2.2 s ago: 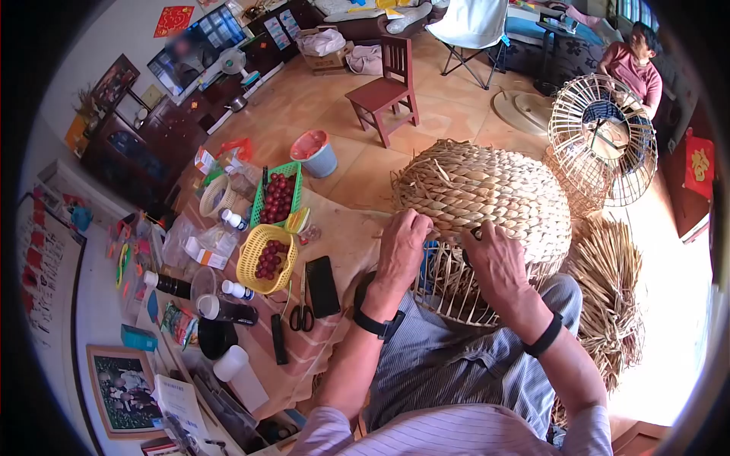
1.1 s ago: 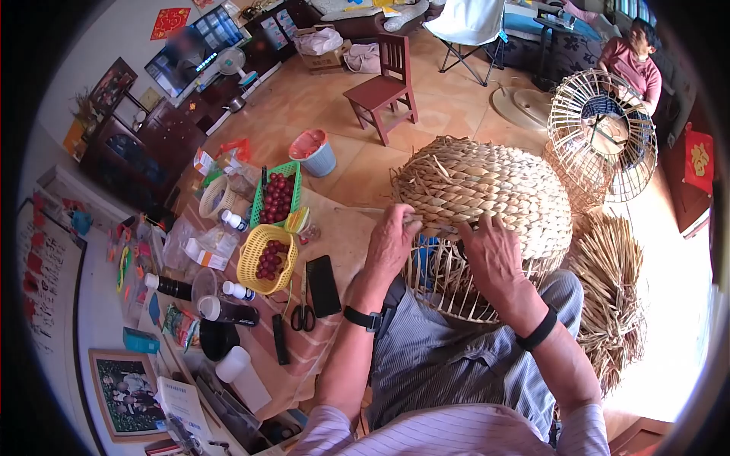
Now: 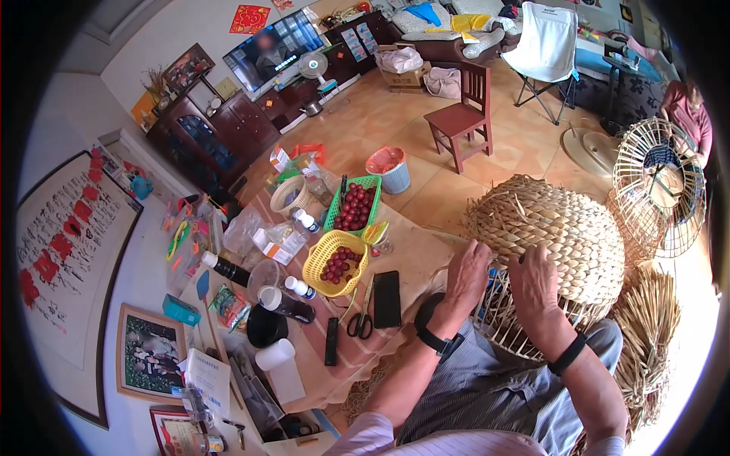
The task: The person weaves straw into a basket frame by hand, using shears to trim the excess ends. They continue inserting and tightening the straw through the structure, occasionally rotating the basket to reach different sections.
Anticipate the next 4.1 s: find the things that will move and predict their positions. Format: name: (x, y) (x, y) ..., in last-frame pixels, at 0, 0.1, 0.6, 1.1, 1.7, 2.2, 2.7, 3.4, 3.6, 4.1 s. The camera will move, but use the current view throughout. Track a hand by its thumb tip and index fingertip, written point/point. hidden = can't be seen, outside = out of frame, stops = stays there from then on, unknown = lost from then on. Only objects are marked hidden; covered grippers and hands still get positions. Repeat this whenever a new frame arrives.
black-handled shears: (517, 259) (517, 259) (507, 263) (515, 278) (558, 242) (556, 238) (578, 216) (568, 231) (576, 244) (582, 263)
left hand: (485, 259)/(485, 254) (485, 259)/(484, 254) (488, 258)/(487, 254) (465, 183)/(457, 169) (522, 219)/(525, 215) (527, 212)/(529, 211) (500, 195)/(511, 180) (514, 213)/(519, 206) (541, 228)/(547, 217) (548, 232)/(552, 230)
right hand: (519, 278)/(522, 270) (518, 278)/(521, 270) (516, 276)/(518, 269) (522, 303)/(519, 284) (566, 251)/(568, 237) (560, 252)/(559, 242) (577, 222)/(583, 211) (573, 240)/(576, 225) (578, 255)/(585, 242) (585, 275)/(590, 257)

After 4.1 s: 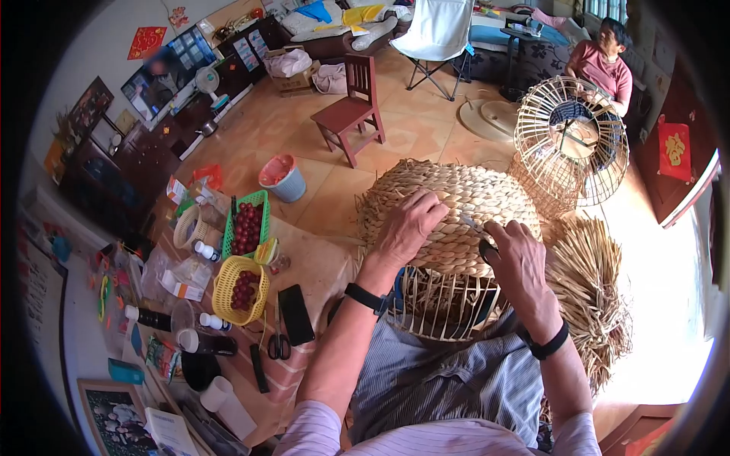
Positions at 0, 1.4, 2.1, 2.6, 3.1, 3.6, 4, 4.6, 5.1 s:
black-handled shears: (484, 239) (479, 243) (439, 215) (432, 214) (431, 214) (439, 219) (445, 224) (426, 217) (493, 249)
left hand: (437, 216)/(441, 213) (416, 193)/(420, 182) (397, 193)/(399, 190) (395, 194)/(398, 192) (387, 198)/(390, 188) (403, 212)/(398, 204) (401, 208)/(397, 206) (399, 205)/(399, 202) (357, 247)/(353, 241)
right hand: (490, 251)/(492, 232) (480, 245)/(482, 231) (452, 217)/(448, 202) (442, 215)/(440, 207) (443, 214)/(438, 209) (450, 225)/(452, 214) (452, 231)/(454, 215) (435, 219)/(432, 211) (486, 256)/(486, 246)

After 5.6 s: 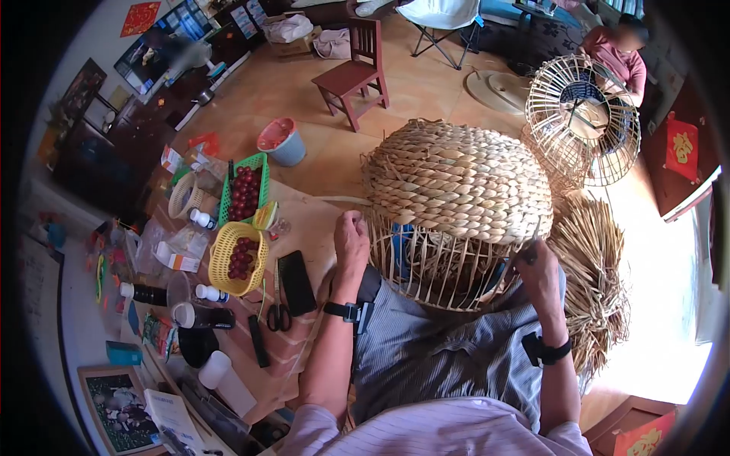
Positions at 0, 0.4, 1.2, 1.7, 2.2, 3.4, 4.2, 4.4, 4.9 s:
woven straw basket: (456, 209) (457, 208) (455, 213) (482, 192) (483, 220) (474, 229) (468, 218) stops
black-handled shears: (530, 249) (515, 259) (542, 266) (560, 263) (576, 261) (550, 300) (543, 292) (546, 293) (541, 285)
left hand: (359, 220)/(357, 214) (359, 208)/(358, 201) (362, 207)/(366, 207) (395, 146)/(393, 144) (440, 279)/(436, 279) (279, 199)/(284, 187) (529, 255)/(526, 252) stops
right hand: (521, 261)/(526, 253) (497, 267)/(502, 249) (525, 268)/(531, 261) (554, 263)/(559, 250) (567, 267)/(573, 256) (539, 308)/(543, 287) (544, 305)/(545, 283) (546, 301)/(546, 279) (541, 296)/(543, 276)

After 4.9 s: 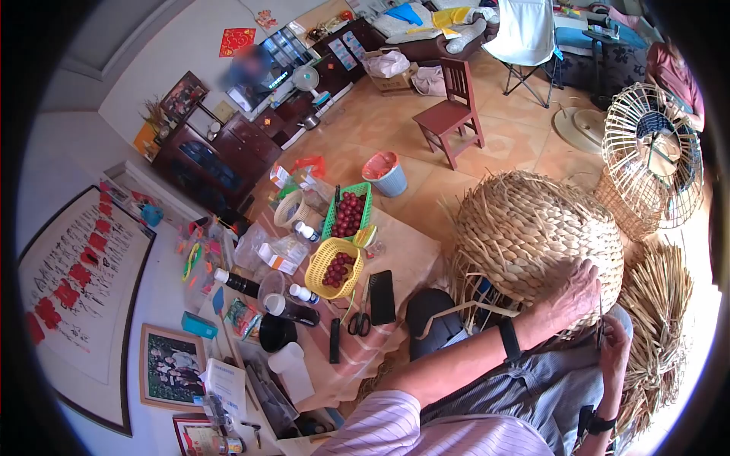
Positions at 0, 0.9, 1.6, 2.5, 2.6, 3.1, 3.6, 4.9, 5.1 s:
woven straw basket: (538, 251) (557, 259) (558, 259) (553, 260) (553, 261) (552, 262) (552, 263) (547, 259) (543, 255)
black-handled shears: (601, 327) (601, 323) (593, 325) (585, 312) (585, 312) (584, 314) (588, 317) (585, 315) (585, 323)
left hand: (586, 292)/(585, 283) (591, 289)/(588, 285) (596, 286)/(591, 283) (570, 282)/(574, 278) (572, 283)/(574, 278) (575, 285)/(574, 278) (572, 274)/(574, 267) (570, 293)/(568, 284) (575, 284)/(569, 271)
right hand: (599, 339)/(604, 318) (594, 339)/(606, 315) (588, 340)/(599, 319) (585, 329)/(592, 306) (585, 329)/(592, 306) (583, 330)/(590, 309) (584, 332)/(592, 310) (593, 330)/(592, 310) (589, 334)/(591, 313)

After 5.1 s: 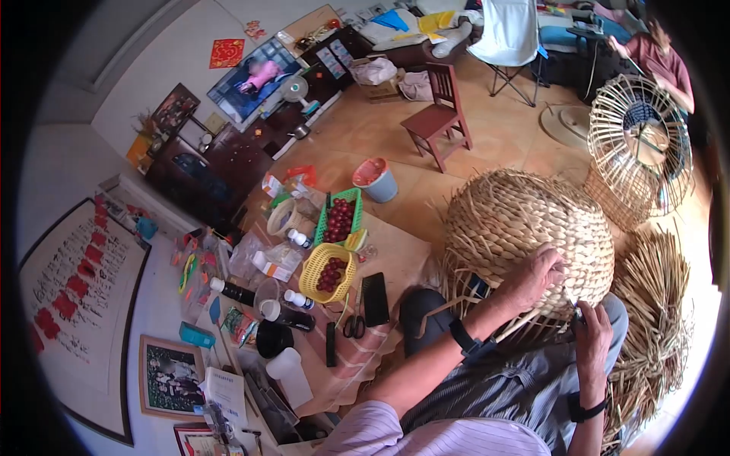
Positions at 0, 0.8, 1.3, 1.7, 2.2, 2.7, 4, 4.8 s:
black-handled shears: (577, 313) (591, 293) (599, 243) (588, 236) (585, 237) (588, 235) (587, 228) (585, 223)
left hand: (563, 275)/(556, 262) (551, 201)/(564, 187) (563, 204)/(567, 198) (565, 207)/(564, 200) (567, 207)/(567, 202) (528, 173)/(528, 154) (559, 198)/(556, 195) (541, 192)/(546, 185)
right hand: (582, 324)/(582, 303) (587, 302)/(591, 281) (598, 252)/(601, 236) (587, 244)/(591, 229) (591, 245)/(591, 239) (588, 245)/(591, 228) (587, 239)/(591, 225) (585, 231)/(587, 217)

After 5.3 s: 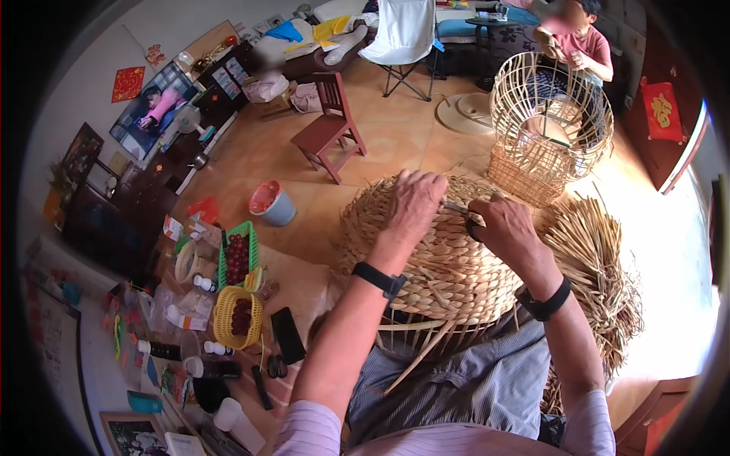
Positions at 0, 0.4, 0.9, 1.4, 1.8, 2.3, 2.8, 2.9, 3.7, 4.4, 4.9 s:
woven straw basket: (431, 255) (420, 257) (417, 260) (419, 263) (417, 262) (422, 261) (429, 259) (427, 259) (411, 270) (416, 273) (428, 268)
black-handled shears: (469, 218) (468, 216) (494, 225) (492, 241) (489, 240) (487, 252) (471, 230) (469, 231) (510, 274) (514, 303) (500, 297)
left hand: (437, 188)/(439, 188) (441, 190)/(446, 191) (448, 203)/(439, 193) (399, 187)/(402, 176) (436, 209)/(434, 208) (433, 208)/(434, 207) (434, 211)/(433, 207) (434, 212)/(433, 207) (375, 194)/(373, 190) (421, 243)/(422, 239) (423, 241)/(421, 240)
right hand: (475, 226)/(479, 215) (473, 220)/(476, 213) (498, 235)/(496, 213) (498, 247)/(493, 227) (493, 252)/(490, 231) (488, 259)/(483, 235) (477, 241)/(473, 221) (474, 240)/(472, 224) (511, 284)/(510, 263) (512, 311)/(513, 290) (497, 308)/(497, 286)

